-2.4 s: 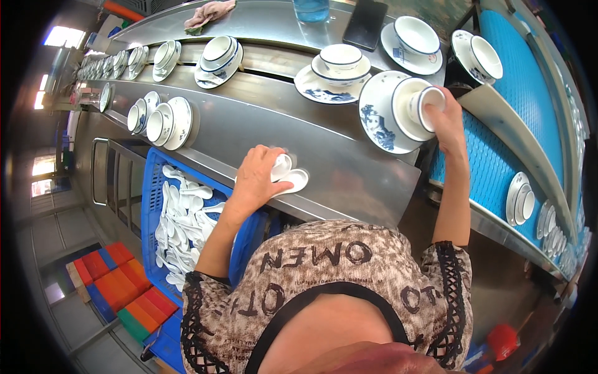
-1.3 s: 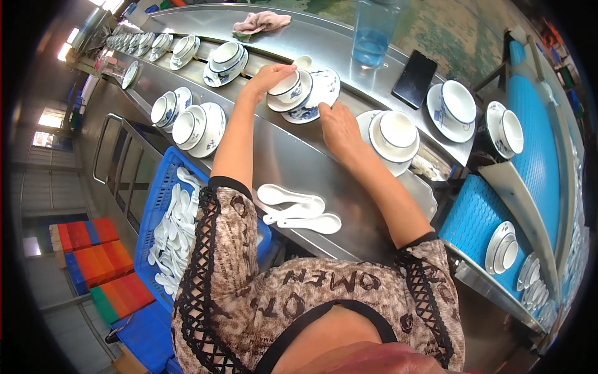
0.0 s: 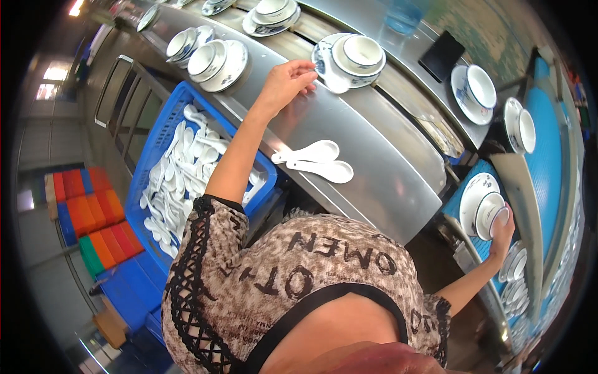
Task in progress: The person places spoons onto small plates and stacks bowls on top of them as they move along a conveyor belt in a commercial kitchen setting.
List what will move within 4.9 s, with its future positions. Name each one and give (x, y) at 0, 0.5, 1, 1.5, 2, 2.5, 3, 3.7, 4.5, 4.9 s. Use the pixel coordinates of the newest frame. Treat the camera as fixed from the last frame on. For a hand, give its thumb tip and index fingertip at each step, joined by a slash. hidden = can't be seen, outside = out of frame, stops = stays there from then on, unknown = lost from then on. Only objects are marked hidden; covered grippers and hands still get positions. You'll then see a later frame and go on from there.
stacked plate, bowl and cup set: (484, 208) (408, 109) (299, 18) (299, 18) (299, 18) (299, 18) (299, 18) (299, 18) (299, 18) hidden
stacked plate, bowl and cup set: (218, 64) (229, 64) (313, 84) (402, 166) (430, 130) (393, 77) stops
stacked plate, bowl and cup set: (189, 45) (189, 45) (189, 45) (189, 45) (189, 45) (189, 45) (189, 45) (207, 53) (349, 162) (349, 162)
stacked plate, bowl and cup set: hidden (514, 245) (514, 245) (514, 245) (514, 245) (500, 226) (489, 206) (399, 99) stops
stacked plate, bowl and cup set: hidden hidden hidden hidden hidden hidden hidden (499, 230) (468, 185) (432, 142)
pair of white ceramic spoons: (318, 162) (318, 162) (318, 162) (329, 171) (308, 72) (294, 79) (314, 88) (221, 77) (325, 90) hidden
left hand: (313, 78)/(313, 71) (211, 56)/(202, 56) (294, 86)/(291, 61) (323, 176)/(338, 145) (309, 72)/(297, 54) (304, 62)/(293, 52) (328, 78)/(328, 67) (226, 82)/(222, 61) (333, 62)/(331, 62) (290, 74)/(277, 55)
right hand: (499, 215)/(503, 204) (437, 111)/(437, 98) (374, 100)/(382, 79) (419, 166)/(422, 148) (451, 137)/(454, 129) (510, 229)/(518, 219) (502, 210)/(511, 201) (481, 157)/(488, 147) (485, 194)/(491, 181) (488, 171)/(487, 162)

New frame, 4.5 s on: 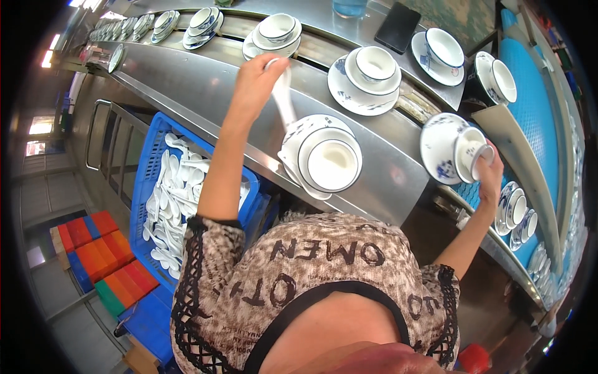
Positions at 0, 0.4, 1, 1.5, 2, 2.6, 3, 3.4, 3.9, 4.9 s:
stacked plate, bowl and cup set: (322, 157) (322, 157) (322, 157) (322, 157) (322, 157) (322, 157) (322, 157) (322, 157) (322, 157) (348, 170)
stacked plate, bowl and cup set: (455, 150) (402, 115) stops
stacked plate, bowl and cup set: (510, 208) (510, 208) (499, 187) (456, 157) (422, 123) (212, 11) stops
stacked plate, bowl and cup set: hidden hidden hidden hidden (495, 193) (495, 193) (488, 179) (470, 158) (425, 115) (433, 100)
bunch of white ceramic spoons: hidden hidden hidden hidden (196, 176) (224, 107) (263, 72) (270, 81) (311, 74) (260, 105)
left hand: (284, 62)/(284, 62) (249, 84)/(232, 69) (187, 137)/(180, 132) (213, 191)/(200, 162) (200, 179)/(193, 168) (230, 93)/(221, 90) (265, 57)/(253, 58) (273, 56)/(266, 58) (316, 53)/(303, 53) (258, 78)/(249, 77)
right hand: (479, 155)/(482, 140) (476, 130)/(473, 121) (514, 175)/(511, 164) (494, 162)/(498, 148) (444, 120)/(444, 103) (493, 141)/(497, 129) (502, 178)/(507, 169) (493, 164)/(494, 155) (449, 119)/(451, 104) (376, 163)/(366, 141)

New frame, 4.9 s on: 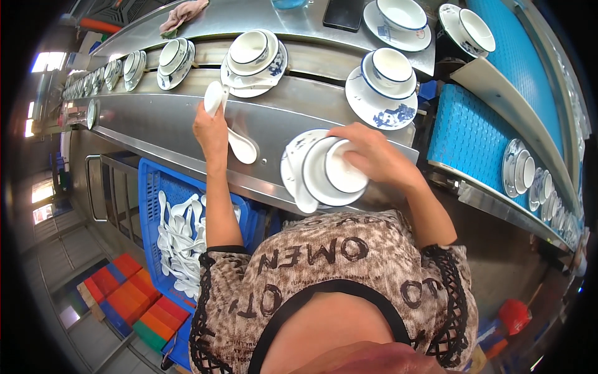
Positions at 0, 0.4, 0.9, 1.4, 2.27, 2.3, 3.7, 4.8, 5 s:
stacked plate, bowl and cup set: (324, 169) (392, 154) (386, 99) (352, 73) stops
stacked plate, bowl and cup set: (518, 168) (518, 168) (518, 168) (518, 168) (466, 134) (464, 133) (304, 70) stops
stacked plate, bowl and cup set: (540, 190) (540, 190) (540, 190) (540, 190) (540, 190) (540, 190) (479, 143) (402, 98) (402, 98)
bunch of white ceramic spoons: (229, 126) (255, 114) (277, 82) (217, 75) (184, 51) (184, 52) (247, 104) (258, 136) (259, 138)
left hand: (219, 101)/(212, 102) (246, 82)/(244, 84) (266, 56)/(266, 60) (233, 66)/(223, 66) (198, 52)/(192, 52) (195, 54)/(187, 55) (246, 93)/(249, 94) (260, 112)/(256, 112) (253, 114)/(247, 113)
right hand: (352, 156)/(335, 136) (427, 148)/(428, 125) (416, 94)/(413, 76) (421, 81)/(424, 70) (490, 141)/(492, 124) (489, 140)/(491, 123) (496, 137)/(495, 122) (522, 150)/(527, 133) (512, 153)/(512, 142)

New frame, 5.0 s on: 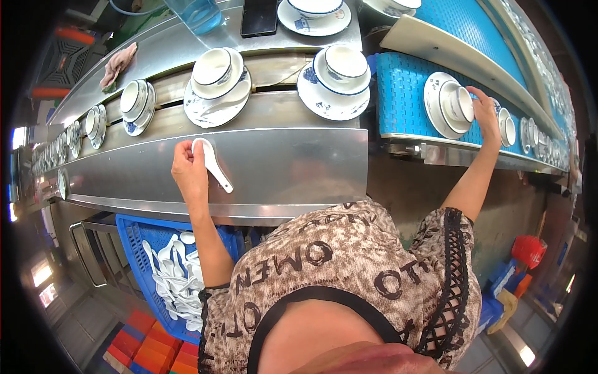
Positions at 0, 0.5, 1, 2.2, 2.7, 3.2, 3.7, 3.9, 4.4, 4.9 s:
stacked plate, bowl and cup set: (448, 105) (417, 98) (367, 93) (277, 82) stops
stacked plate, bowl and cup set: (505, 126) (505, 126) (505, 126) (505, 126) (505, 126) (327, 72) (217, 108) stops
stacked plate, bowl and cup set: hidden hidden hidden hidden (440, 97) (440, 97) (440, 97) (440, 97) (416, 94) (317, 79)
bunch of white ceramic spoons: (211, 163) (250, 147) (285, 98) hidden hidden hidden hidden hidden hidden hidden
bunch of white ceramic spoons: hidden hidden hidden (186, 223) (161, 257) (165, 182) (190, 119) (170, 135) (184, 157) (210, 112)
left hand: (199, 142)/(195, 142) (227, 129)/(227, 131) (264, 110)/(262, 98) (200, 236)/(173, 224) (166, 249)/(161, 248) (168, 174)/(167, 169) (189, 102)/(187, 105) (167, 120)/(167, 120) (184, 146)/(183, 144) (204, 98)/(203, 97)
right hand: (473, 101)/(470, 90) (442, 102)/(441, 83) (409, 82)/(408, 68) (367, 59)/(369, 47) (444, 73)/(441, 74) (372, 67)/(369, 60) (407, 69)/(409, 60) (471, 91)/(480, 93) (445, 86)/(445, 81) (356, 66)/(356, 54)

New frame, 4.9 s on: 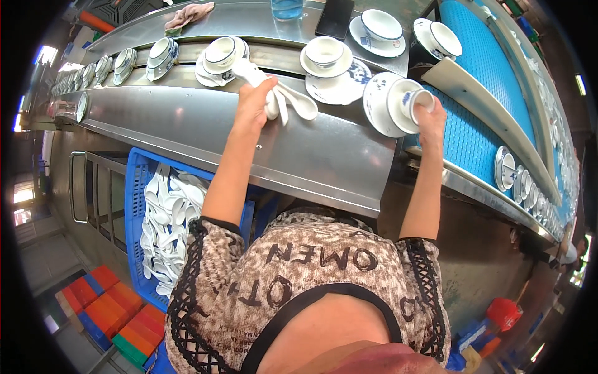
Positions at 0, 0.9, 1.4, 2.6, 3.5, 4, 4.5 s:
stacked plate, bowl and cup set: (397, 104) (346, 89) stops
stacked plate, bowl and cup set: (505, 168) (493, 168) (488, 164) (345, 96) (289, 75) stops
stacked plate, bowl and cup set: hidden hidden (507, 187) (507, 187) (455, 145) (374, 103) (374, 103)
stacked plate, bowl and cup set: hidden hidden hidden hidden (508, 185) (508, 185) (494, 174)
bunch of white ceramic spoons: (276, 93) (206, 80) (193, 70) (229, 75) (259, 89) (248, 87) (241, 108)
left hand: (275, 78)/(273, 77) (217, 82)/(216, 87) (211, 68)/(211, 68) (245, 68)/(245, 72) (273, 88)/(272, 85) (260, 84)/(258, 82) (237, 110)/(251, 108)
right hand: (417, 105)/(419, 94) (506, 177)/(505, 180) (493, 182)/(496, 178) (384, 83)/(384, 79) (473, 153)/(479, 142) (412, 101)/(411, 95) (499, 179)/(507, 183)

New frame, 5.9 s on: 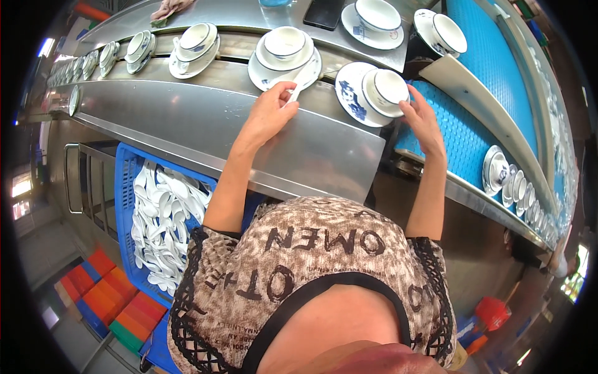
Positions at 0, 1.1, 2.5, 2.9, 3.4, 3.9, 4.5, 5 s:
stacked plate, bowl and cup set: (372, 93) (270, 49) stops
stacked plate, bowl and cup set: (495, 170) (495, 170) (386, 99) (329, 66) stops
stacked plate, bowl and cup set: hidden hidden (483, 155) (483, 155) (455, 135) (376, 97) (351, 81) (351, 81)
stacked plate, bowl and cup set: hidden hidden (501, 173) (501, 173) (501, 173) (501, 173) (482, 155) (466, 144)
bunch of white ceramic spoons: hidden hidden (178, 194) (158, 196) (141, 176) (275, 108) (270, 128) (270, 128)
left hand: (297, 103)/(296, 88) (163, 184)/(140, 168) (189, 203)/(160, 182) (164, 206)/(150, 201) (142, 181)/(131, 171) (283, 109)/(271, 84) (260, 108)/(256, 97) (230, 82)/(236, 71)
right hand: (402, 101)/(405, 88) (495, 136)/(497, 130) (410, 99)/(411, 84) (453, 93)/(456, 82) (468, 142)/(470, 131) (402, 97)/(401, 87) (493, 150)/(495, 139) (478, 146)/(481, 133)

